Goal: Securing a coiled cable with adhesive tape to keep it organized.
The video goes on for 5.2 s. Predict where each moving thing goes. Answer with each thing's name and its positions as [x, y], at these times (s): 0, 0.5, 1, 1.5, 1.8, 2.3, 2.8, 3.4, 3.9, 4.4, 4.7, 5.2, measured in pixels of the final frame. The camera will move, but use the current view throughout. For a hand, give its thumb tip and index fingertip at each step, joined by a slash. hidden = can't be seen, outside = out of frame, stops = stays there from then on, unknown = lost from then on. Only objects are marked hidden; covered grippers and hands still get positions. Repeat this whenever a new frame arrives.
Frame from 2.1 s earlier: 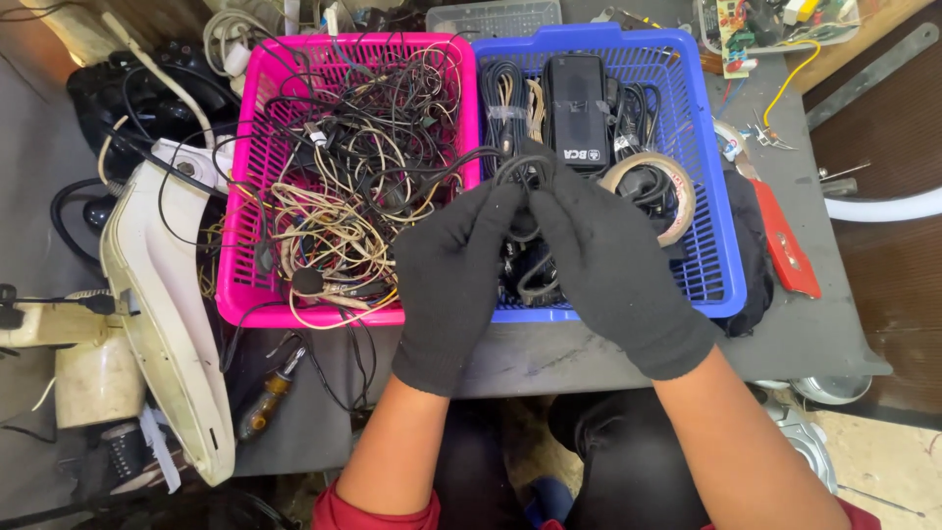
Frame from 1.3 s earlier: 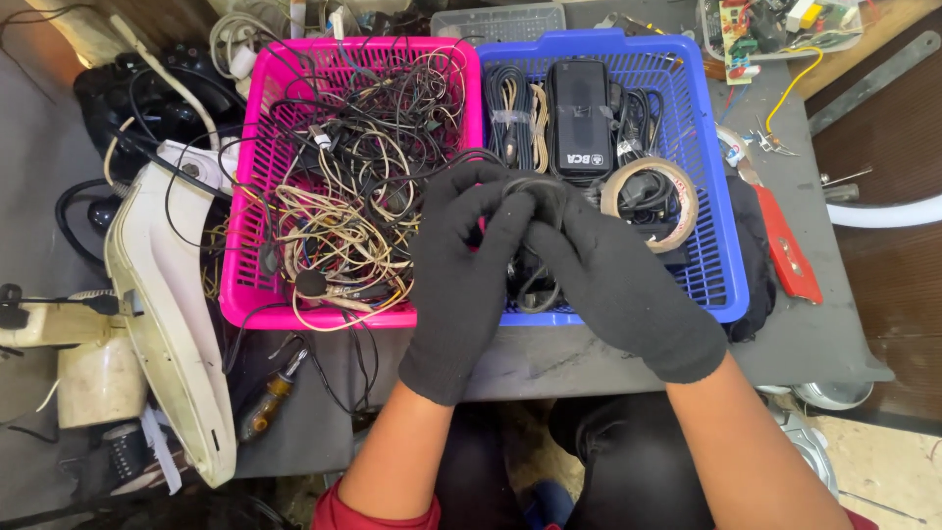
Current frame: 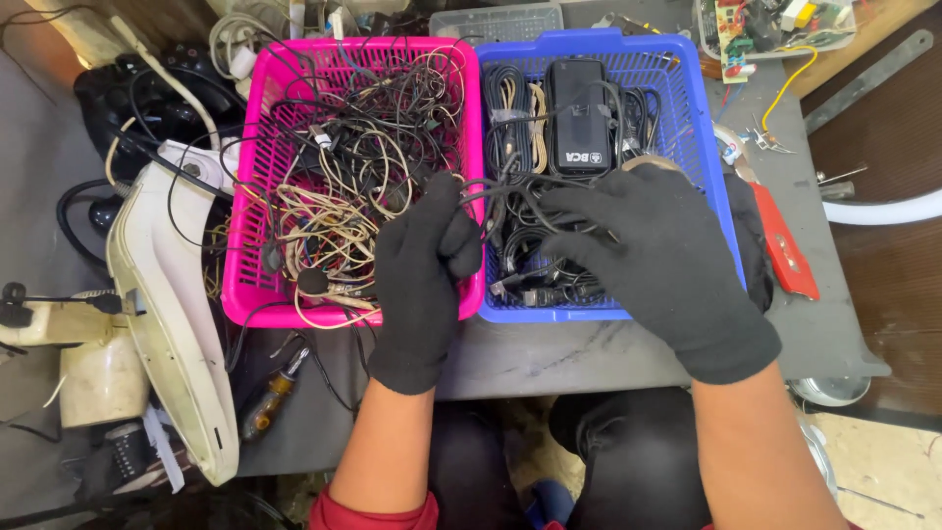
black coiled cable: [518, 203] [513, 184] [504, 190] [492, 183] [481, 197] [510, 210] [484, 197] [501, 196] [495, 189] [496, 190] [499, 191] [519, 185]
left hand: [450, 186]/[430, 237] [498, 193]/[518, 238] [474, 169]/[508, 248] [486, 185]/[477, 238] [458, 167]/[446, 239] [491, 179]/[455, 245] [451, 164]/[465, 251] [476, 161]/[484, 267] [453, 162]/[457, 238] [455, 158]/[470, 245] [462, 155]/[473, 250] [488, 159]/[489, 261]
right hand: [542, 243]/[548, 203] [544, 200]/[527, 179] [558, 225]/[520, 178] [524, 230]/[494, 162] [565, 193]/[571, 107] [541, 167]/[523, 106] [514, 190]/[503, 154] [519, 199]/[526, 208] [509, 205]/[511, 184] [509, 209]/[499, 188] [511, 194]/[499, 183] [532, 173]/[538, 182]

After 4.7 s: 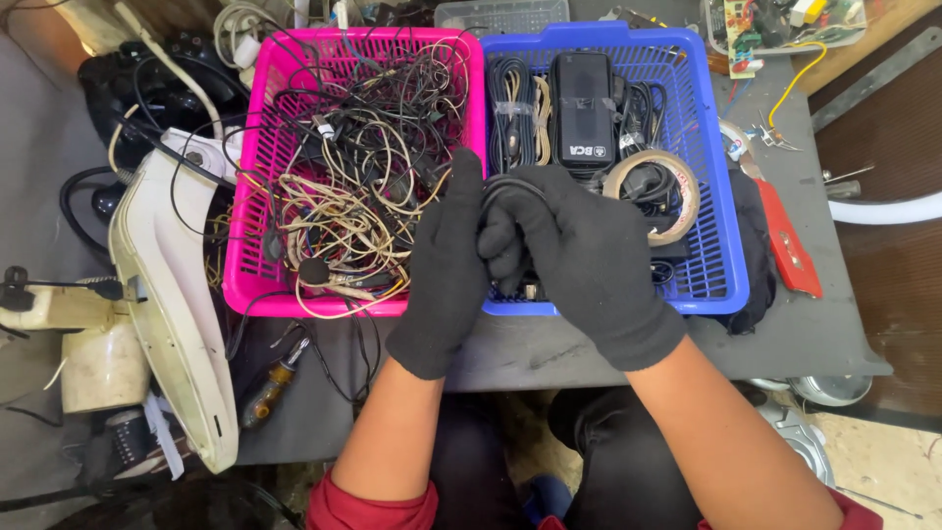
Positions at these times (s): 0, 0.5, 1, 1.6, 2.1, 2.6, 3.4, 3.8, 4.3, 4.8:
black coiled cable: [505, 191] [525, 186] [527, 193] [502, 192] [488, 191] [488, 182] [524, 179] [520, 174] [517, 176] [483, 186]
left hand: [467, 155]/[478, 251] [494, 159]/[494, 262] [492, 167]/[527, 226] [465, 130]/[521, 157] [415, 137]/[458, 144] [408, 138]/[454, 162] [493, 143]/[531, 144] [519, 157]/[534, 130] [494, 151]/[523, 129] [457, 154]/[474, 130]
right hand: [517, 194]/[504, 183] [538, 173]/[543, 182] [546, 179]/[563, 175] [520, 194]/[527, 192] [581, 183]/[586, 200] [516, 204]/[497, 227] [525, 206]/[524, 211] [535, 206]/[534, 215] [580, 168]/[561, 169] [501, 234]/[500, 177]

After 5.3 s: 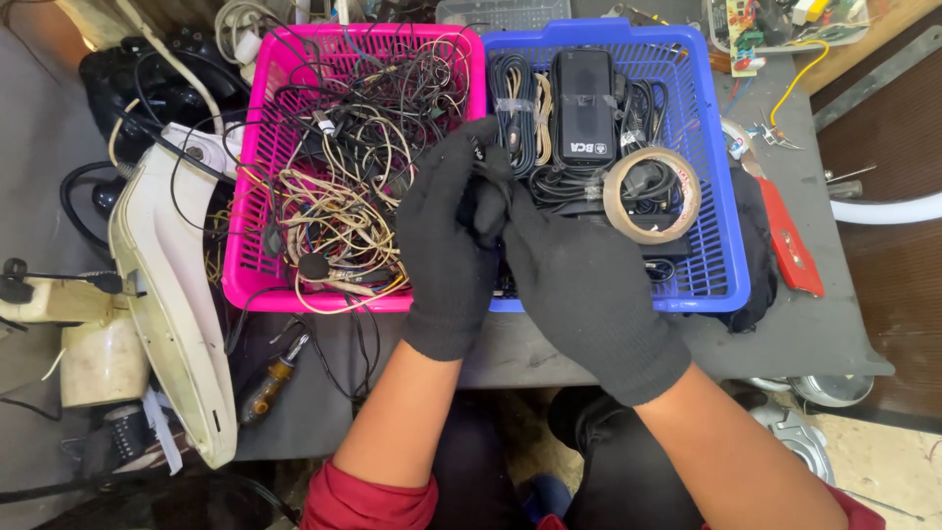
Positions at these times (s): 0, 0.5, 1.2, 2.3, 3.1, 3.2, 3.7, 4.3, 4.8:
black coiled cable: [493, 177] [493, 192] [551, 190] [538, 186] [509, 180] [508, 181] [537, 205] [521, 182] [556, 200]
left hand: [460, 152]/[491, 129] [436, 153]/[466, 114] [579, 172]/[567, 134] [503, 139]/[549, 147] [442, 137]/[483, 140] [438, 141]/[482, 135] [549, 135]/[582, 163] [465, 138]/[520, 154] [522, 149]/[567, 172]
right hand: [515, 234]/[507, 185] [516, 194]/[523, 226] [600, 205]/[585, 200] [569, 196]/[553, 161] [542, 185]/[519, 166] [531, 190]/[510, 175] [572, 212]/[558, 191] [548, 185]/[540, 168] [623, 148]/[603, 138]

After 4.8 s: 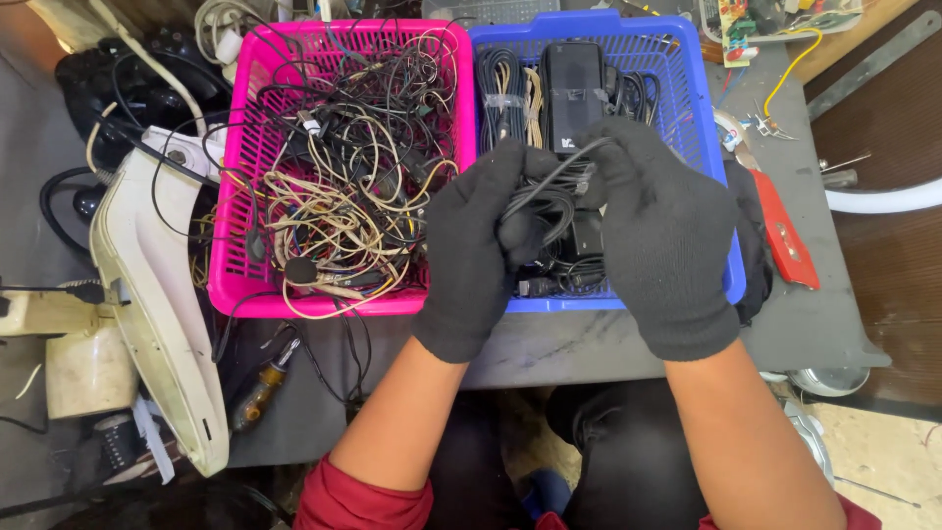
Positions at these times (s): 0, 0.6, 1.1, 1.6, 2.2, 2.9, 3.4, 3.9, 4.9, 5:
black coiled cable: [545, 199] [556, 208] [512, 182] [483, 173] [537, 188] [557, 191] [536, 202] [533, 186] [513, 185] [517, 185]
left hand: [508, 148]/[555, 171] [534, 149]/[573, 132] [459, 145]/[494, 105] [441, 176]/[456, 116] [504, 148]/[570, 141] [545, 149]/[538, 215] [521, 138]/[496, 236] [490, 144]/[472, 225] [436, 137]/[446, 216] [445, 137]/[449, 218]
right hand: [612, 145]/[592, 134] [641, 138]/[619, 133] [574, 171]/[558, 154] [513, 198]/[496, 179] [566, 189]/[559, 167] [582, 196]/[575, 186] [548, 209]/[566, 224] [550, 202]/[551, 205] [543, 215]/[561, 185] [547, 212]/[567, 182]

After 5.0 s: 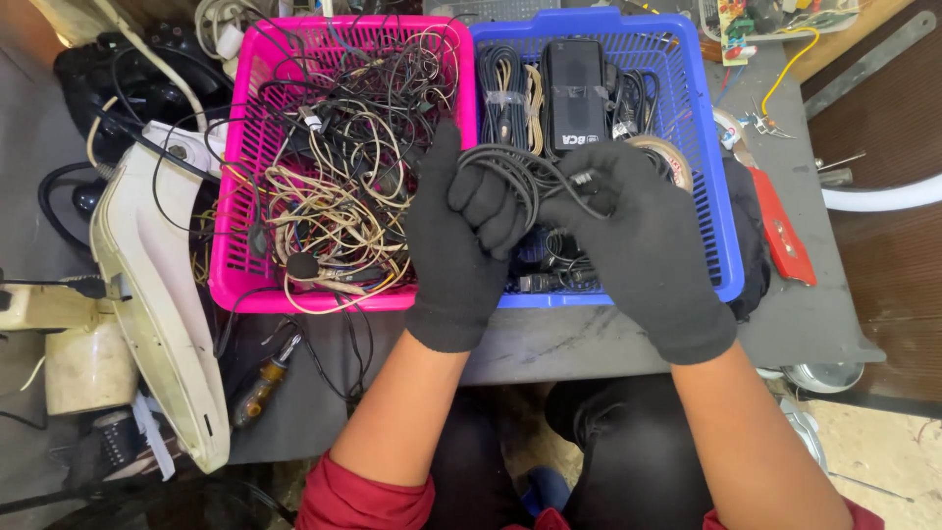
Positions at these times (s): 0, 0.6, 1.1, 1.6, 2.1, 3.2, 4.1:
black coiled cable: [517, 177] [498, 181] [525, 169] [537, 175] [529, 177] [551, 177] [549, 187]
left hand: [446, 129]/[450, 209] [421, 145]/[439, 220] [460, 128]/[474, 207] [492, 120]/[480, 210] [481, 139]/[471, 215] [512, 158]/[489, 204] [530, 140]/[512, 200]
right hand: [546, 204]/[566, 175] [534, 202]/[549, 268] [532, 192]/[549, 207] [539, 190]/[555, 206] [528, 211]/[555, 229] [545, 181]/[561, 153] [528, 190]/[548, 204]

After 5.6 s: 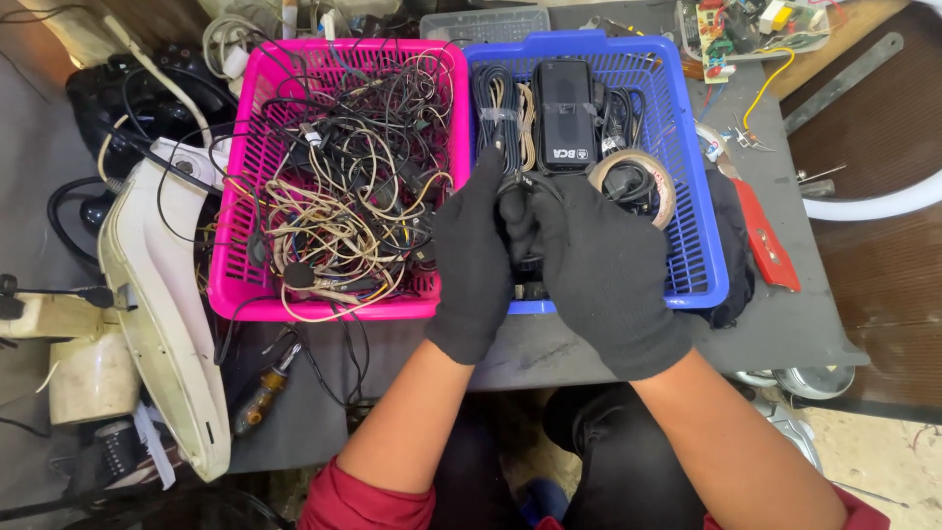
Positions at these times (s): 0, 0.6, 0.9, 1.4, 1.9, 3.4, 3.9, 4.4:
black coiled cable: [530, 191] [552, 244] [556, 255] [562, 264] [565, 249] [554, 222] [543, 222] [553, 231]
left hand: [481, 151]/[516, 215] [548, 177]/[581, 225] [559, 213]/[554, 267] [561, 236]/[551, 284] [556, 209]/[566, 232] [522, 168]/[538, 221] [514, 160]/[520, 227] [545, 165]/[541, 227]
right hand: [541, 222]/[558, 192] [594, 230]/[562, 206] [578, 232]/[581, 229] [559, 239]/[552, 221] [602, 191]/[584, 230] [571, 177]/[563, 196] [546, 188]/[550, 204] [551, 191]/[565, 197]

